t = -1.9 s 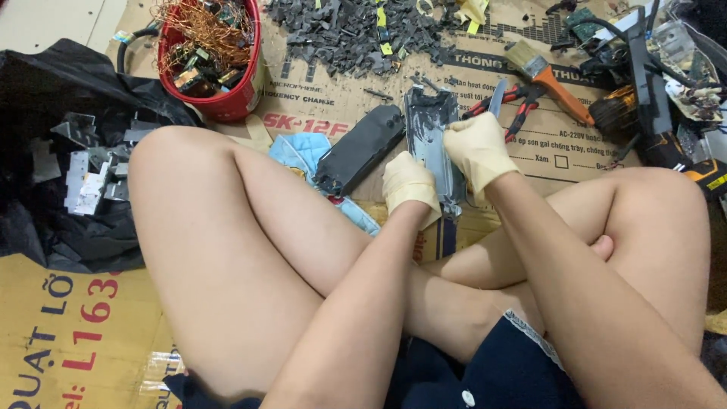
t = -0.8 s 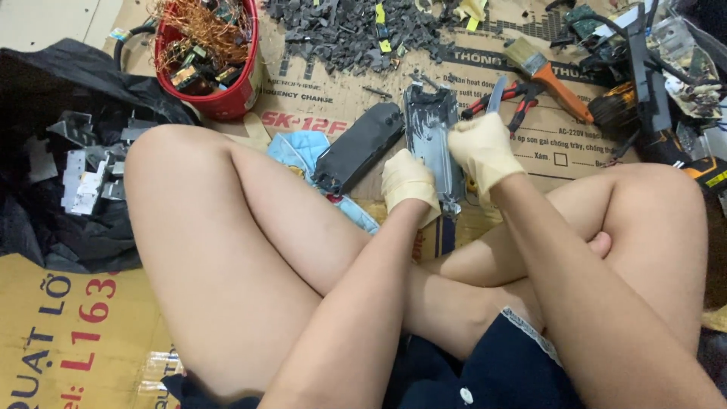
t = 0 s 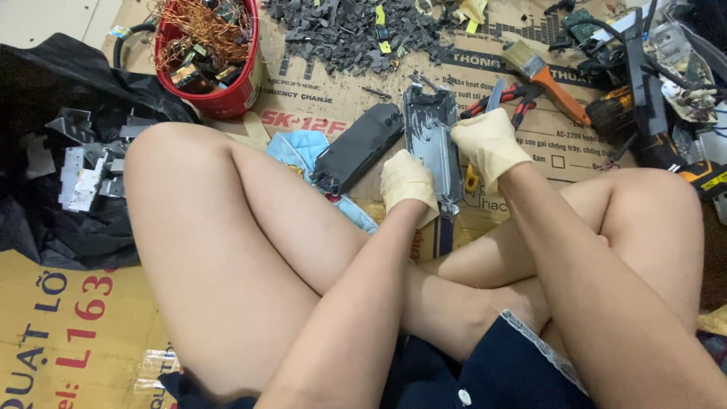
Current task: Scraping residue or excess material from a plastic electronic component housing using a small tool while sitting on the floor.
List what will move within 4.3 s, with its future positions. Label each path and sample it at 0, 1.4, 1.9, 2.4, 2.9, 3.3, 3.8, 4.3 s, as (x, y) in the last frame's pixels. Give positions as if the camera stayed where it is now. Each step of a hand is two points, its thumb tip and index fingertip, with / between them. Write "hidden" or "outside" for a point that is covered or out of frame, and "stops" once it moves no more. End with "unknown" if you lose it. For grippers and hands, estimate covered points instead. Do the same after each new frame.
small metal screwdriver: (456, 131) (441, 122) (437, 131) (436, 128) (436, 123) (455, 144) (443, 144) (436, 136)
right hand: (449, 132)/(457, 127) (437, 126)/(441, 123) (438, 134)/(439, 132) (438, 124)/(438, 120) (439, 127)/(437, 121) (457, 152)/(448, 149) (445, 152)/(446, 146) (441, 144)/(440, 137)

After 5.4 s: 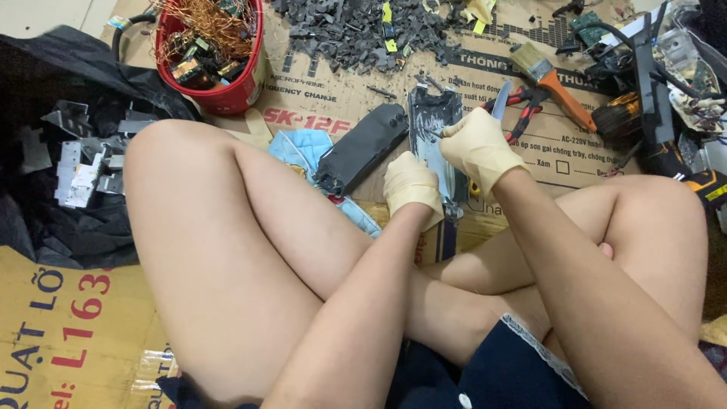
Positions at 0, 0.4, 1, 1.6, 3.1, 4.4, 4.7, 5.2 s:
open gray component housing: (436, 153) (438, 150) (435, 149) (436, 152) (433, 154) (431, 151) (432, 153) (454, 66)
small metal screwdriver: (442, 135) (442, 134) (438, 122) (439, 123) (439, 124) (435, 135) (435, 134) (586, 109)
left hand: (425, 164)/(419, 169) (426, 164)/(420, 168) (423, 162)/(417, 168) (424, 163)/(418, 169) (419, 166)/(413, 170) (420, 164)/(413, 169) (421, 163)/(413, 168) (445, 94)/(442, 102)
right hand: (440, 139)/(444, 136) (439, 139)/(443, 137) (438, 126)/(439, 123) (436, 129)/(440, 123) (437, 133)/(442, 131) (433, 146)/(435, 143) (435, 142)/(435, 139) (589, 129)/(595, 111)

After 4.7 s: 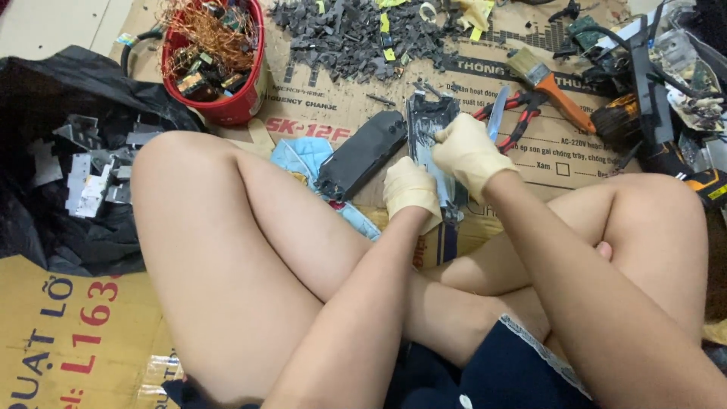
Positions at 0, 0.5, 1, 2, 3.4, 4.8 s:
open gray component housing: (434, 157) (452, 72) (457, 29) (445, 168) (430, 167) (434, 164)
small metal screwdriver: (436, 139) (582, 109) (537, 139) (475, 197) (448, 202) (453, 209)
left hand: (423, 167)/(416, 172) (445, 99)/(442, 106) (452, 54)/(479, 48) (431, 188)/(413, 191) (399, 180)/(394, 186) (398, 179)/(394, 184)
right hand: (435, 146)/(436, 144) (586, 128)/(592, 111) (544, 150)/(542, 139) (484, 211)/(475, 196) (457, 221)/(455, 217) (479, 232)/(465, 214)

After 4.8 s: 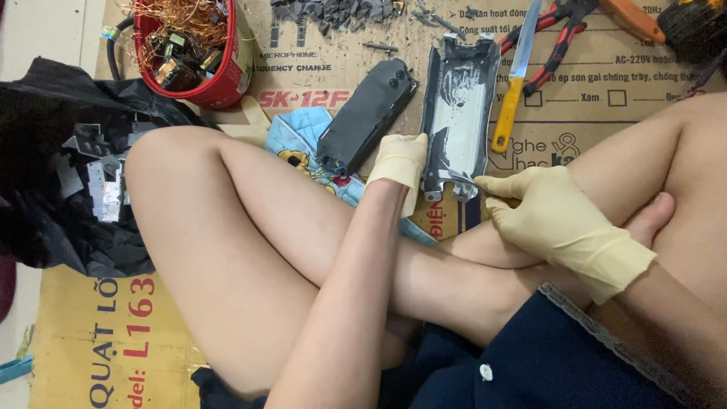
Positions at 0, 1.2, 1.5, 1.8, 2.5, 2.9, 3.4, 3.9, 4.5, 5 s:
small metal screwdriver: (468, 181) (466, 180) (466, 179) (465, 179) (463, 175) (463, 179) (465, 179) (456, 175) (448, 185) hidden
left hand: (418, 141)/(416, 145) (423, 139)/(420, 142) (424, 137)/(420, 141) (423, 137)/(420, 140) (431, 138)/(427, 140) (428, 139)/(423, 140) (432, 137)/(426, 138) (429, 140)/(424, 142) (434, 137)/(426, 141) (436, 137)/(429, 141)
right hand: (498, 206)/(483, 184) (485, 206)/(472, 184) (484, 206)/(472, 185) (484, 206)/(471, 183) (477, 199)/(467, 181) (475, 201)/(467, 183) (483, 203)/(472, 180) (466, 191)/(456, 172) (447, 192)/(440, 193) (446, 184)/(445, 174)

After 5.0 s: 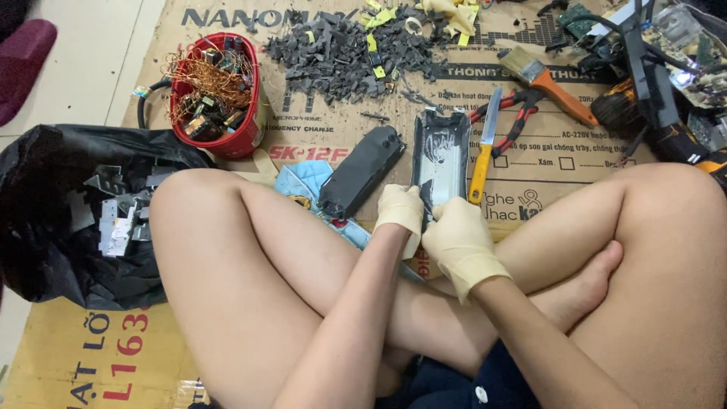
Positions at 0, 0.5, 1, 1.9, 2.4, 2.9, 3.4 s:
open gray component housing: (440, 165) (441, 162) (438, 164) (440, 157) (443, 175) (385, 48) (409, 30)
small metal screwdriver: hidden hidden hidden hidden (472, 160) (527, 122) (511, 136)
left hand: (417, 190)/(411, 194) (415, 184)/(409, 187) (415, 186)/(407, 188) (416, 186)/(411, 189) (421, 210)/(415, 194) (388, 99)/(396, 83) (394, 94)/(387, 98)
right hand: (430, 225)/(429, 218) (414, 215)/(421, 226) (431, 217)/(426, 224) (430, 197)/(429, 193) (473, 179)/(480, 165) (530, 140)/(534, 132) (513, 151)/(517, 146)

